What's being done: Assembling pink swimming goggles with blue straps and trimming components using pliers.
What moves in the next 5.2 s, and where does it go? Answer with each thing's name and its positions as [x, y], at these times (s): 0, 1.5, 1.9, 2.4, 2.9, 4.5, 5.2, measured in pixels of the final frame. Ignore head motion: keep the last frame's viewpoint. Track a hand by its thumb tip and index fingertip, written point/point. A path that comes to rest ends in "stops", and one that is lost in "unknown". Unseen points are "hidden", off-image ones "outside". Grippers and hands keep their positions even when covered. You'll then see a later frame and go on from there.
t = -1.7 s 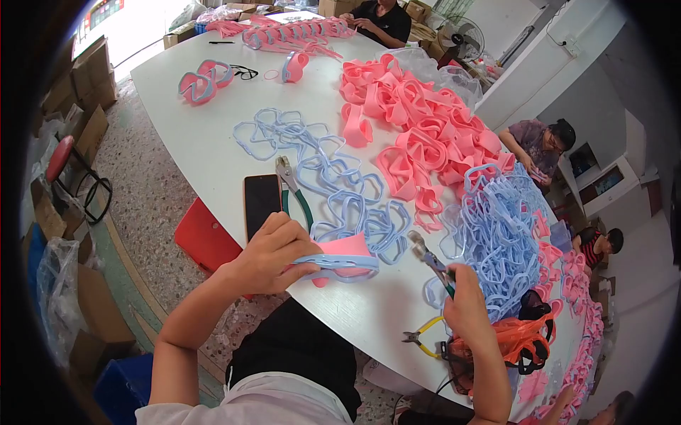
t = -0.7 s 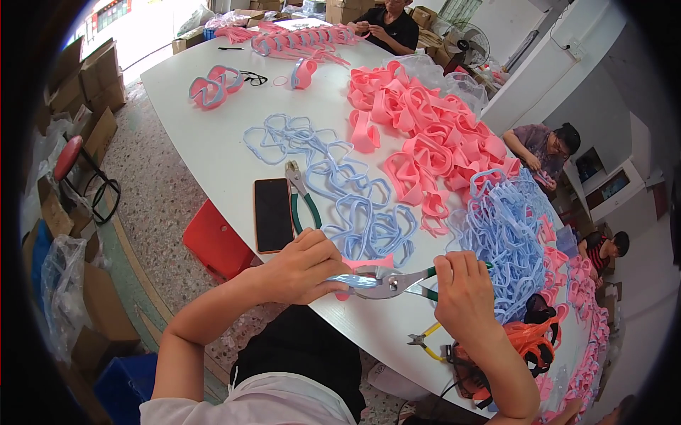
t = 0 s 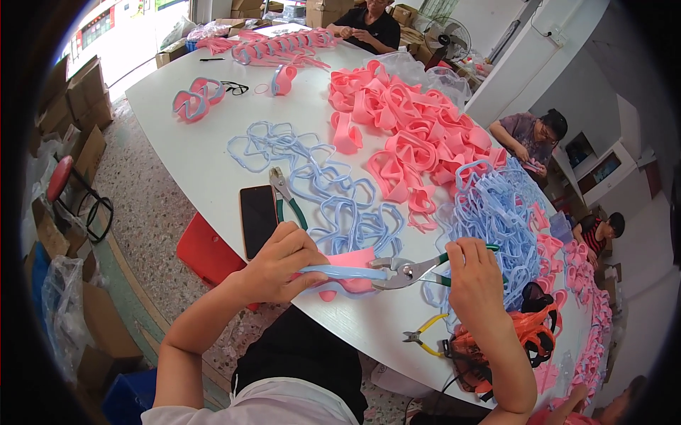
assembled pink and blue goggles: [345, 273] [348, 250] [349, 254] [346, 259] [344, 260] [342, 254] [319, 231]
left hand: [322, 279]/[324, 262] [331, 248]/[334, 223] [333, 254]/[339, 229] [329, 254]/[333, 230] [329, 258]/[334, 232] [329, 251]/[331, 226] [290, 212]/[298, 200]
right hand: [454, 267]/[453, 249] [450, 282]/[442, 255] [454, 278]/[448, 260] [459, 289]/[450, 260] [457, 284]/[455, 272] [448, 280]/[448, 272] [433, 297]/[434, 278]

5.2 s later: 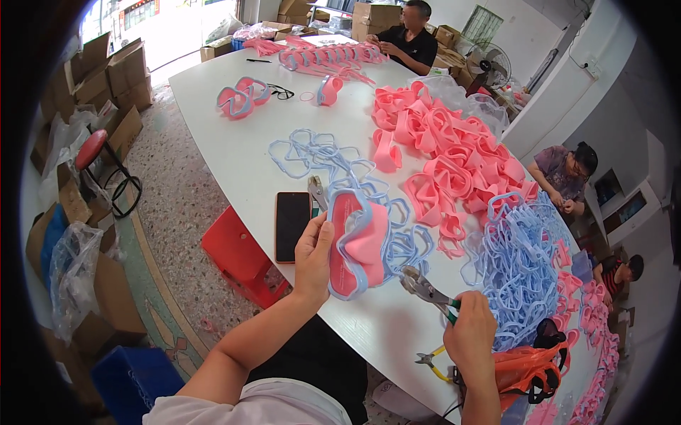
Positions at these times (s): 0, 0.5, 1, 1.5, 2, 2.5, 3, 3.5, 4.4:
assembled pink and blue goggles: [353, 243] [363, 248] [392, 277] [369, 249] [353, 230] [344, 217] [350, 223] [339, 222] [337, 235]
green-handled slip-joint pliers: [437, 299] [396, 317] [411, 321] [411, 321] [398, 318] [394, 293] [383, 293] [421, 289] [431, 295]
left hand: [328, 221]/[337, 210] [336, 228]/[337, 218] [373, 266]/[369, 240] [345, 236]/[339, 219] [327, 221]/[330, 221] [325, 227]/[318, 226] [337, 243]/[316, 233] [319, 231]/[302, 218] [342, 257]/[302, 214]
right hand: [453, 321]/[457, 303] [410, 330]/[420, 310] [408, 292]/[411, 292] [410, 310]/[428, 289] [419, 337]/[422, 322] [385, 335]/[386, 312] [376, 327]/[377, 310] [429, 322]/[439, 285] [457, 320]/[462, 295]

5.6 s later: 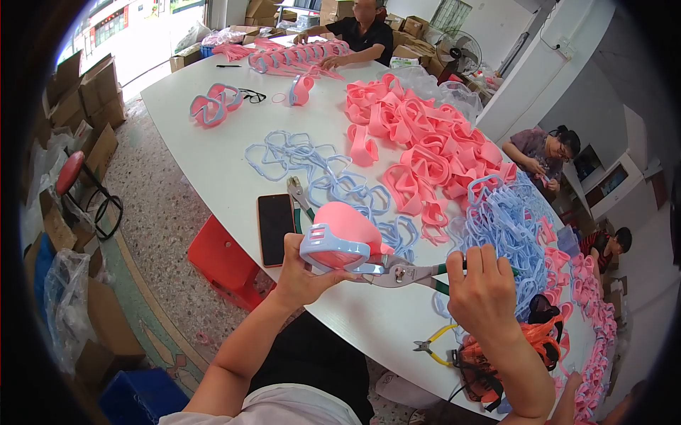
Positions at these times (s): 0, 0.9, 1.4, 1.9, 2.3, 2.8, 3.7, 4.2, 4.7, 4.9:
assembled pink and blue goggles: [343, 241] [355, 242] [360, 244] [359, 243] [357, 246] [332, 226] [377, 269] [380, 265] [378, 288] [369, 282]
green-handled slip-joint pliers: [421, 276] [418, 265] [413, 268] [417, 267] [415, 266] [433, 268] [408, 316] stops
left hand: [351, 282]/[313, 245] [362, 271]/[328, 234] [369, 267]/[335, 232] [366, 272]/[333, 237] [364, 271]/[332, 240] [335, 233]/[308, 214] [366, 287]/[351, 234] [376, 257]/[362, 234] [381, 290]/[374, 254] [380, 284]/[375, 257]
right hand: [462, 273]/[464, 262] [451, 287]/[448, 260] [448, 284]/[444, 264] [445, 289]/[443, 268] [444, 286]/[443, 269] [451, 295]/[451, 273] [395, 279]/[405, 262] [415, 253]/[398, 252] [424, 260]/[414, 244] [419, 269]/[408, 255]

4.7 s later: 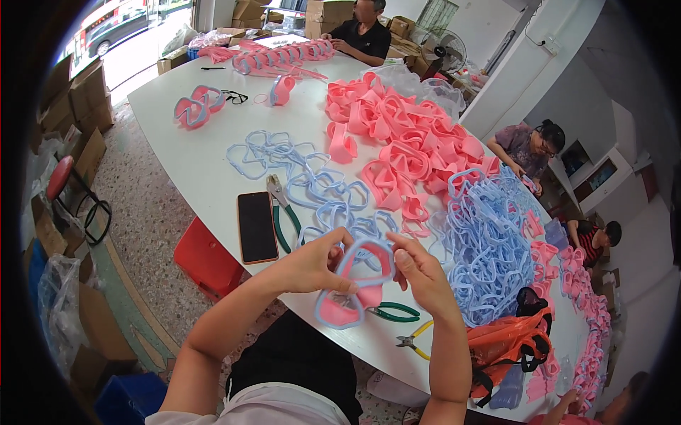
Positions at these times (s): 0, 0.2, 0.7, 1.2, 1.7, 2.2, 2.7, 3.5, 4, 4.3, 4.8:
assembled pink and blue goggles: [355, 282] [346, 275] [372, 235] [360, 236] [377, 232] [392, 256] [395, 277] [543, 249] hidden hidden hidden
left hand: [357, 283]/[350, 248] [356, 277]/[351, 251] [369, 267]/[368, 244] [361, 271]/[359, 265] [360, 282]/[366, 262] [352, 271]/[356, 256] [358, 274]/[342, 267] [332, 248]/[319, 219] [287, 247]/[283, 234] [276, 252]/[274, 242] [303, 244]/[333, 247]
right hand: [401, 252]/[391, 237] [396, 261]/[385, 248] [403, 260]/[409, 248] [388, 272]/[404, 255] [406, 267]/[415, 255] [444, 280]/[437, 252] [425, 281]/[441, 276] [551, 255]/[561, 262] [494, 227]/[500, 215] [392, 202]/[401, 195] [416, 193]/[423, 191]

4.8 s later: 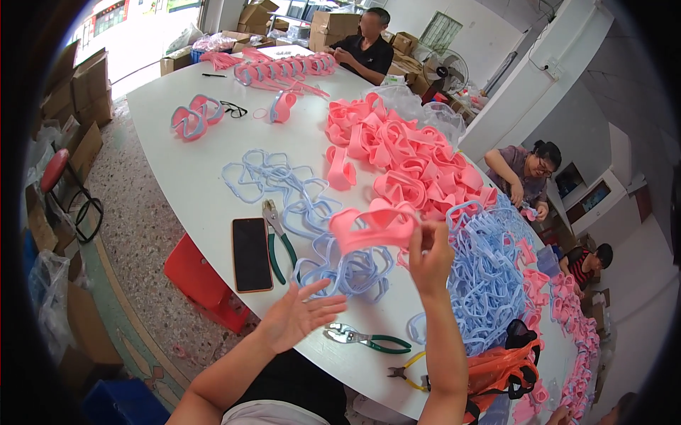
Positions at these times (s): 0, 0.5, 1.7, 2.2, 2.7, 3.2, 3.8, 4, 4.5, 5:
pink silicone goggle skirt: [375, 228] [335, 310] [330, 322] [330, 322] [340, 331] [343, 336] [346, 329] [349, 327] [357, 329] [359, 329]
light blue goggle frame: hidden [370, 281] [336, 323] [335, 325] [342, 331] [342, 332] [345, 328] [346, 325] [353, 327] [354, 322]
left hand: [298, 282]/[329, 283] [296, 300]/[316, 296] [316, 295]/[325, 287] [310, 304]/[316, 293] [324, 314]/[324, 296] [313, 314]/[317, 306] [318, 303]/[323, 293] [314, 297]/[320, 291] [321, 300]/[327, 293] [322, 297]/[329, 291]
right hand: [415, 232]/[422, 230] [381, 297]/[380, 283] [355, 321]/[350, 310] [354, 312]/[350, 298] [354, 326]/[348, 308] [362, 340]/[352, 314] [375, 332]/[367, 307] [390, 339]/[375, 313] [380, 361]/[368, 321] [371, 366]/[366, 321]

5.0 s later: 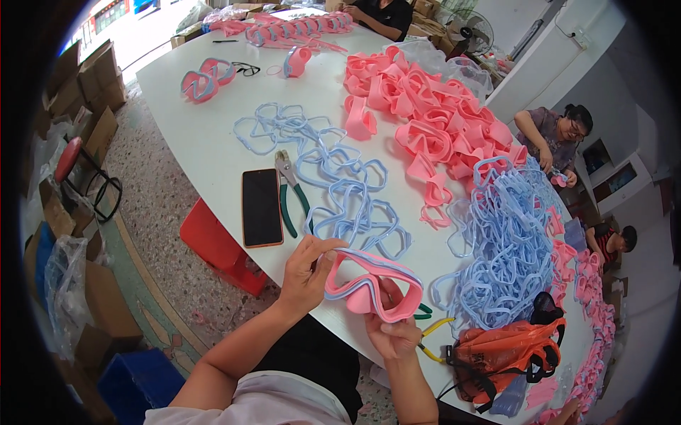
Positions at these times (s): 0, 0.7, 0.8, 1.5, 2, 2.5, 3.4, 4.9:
pink silicone goggle skirt: [371, 286] [372, 289] [371, 291] [377, 302] [379, 296] [355, 273] [354, 275] [383, 314]
light blue goggle frame: [369, 279] [370, 286] [371, 287] [378, 297] [377, 292] [357, 269] [355, 269] [382, 311]
left hand: [335, 250]/[342, 243] [341, 258]/[350, 250] [346, 262]/[355, 252] [368, 320]/[377, 266] [363, 314]/[375, 269] [338, 286]/[328, 232] [336, 284]/[326, 228] [377, 332]/[370, 294]
right hand: [386, 331]/[383, 279] [411, 308]/[425, 268] [403, 297]/[410, 273] [399, 291]/[404, 278] [398, 294]/[410, 271] [546, 341]/[559, 330] [547, 407]/[553, 408] [396, 323]/[398, 297]

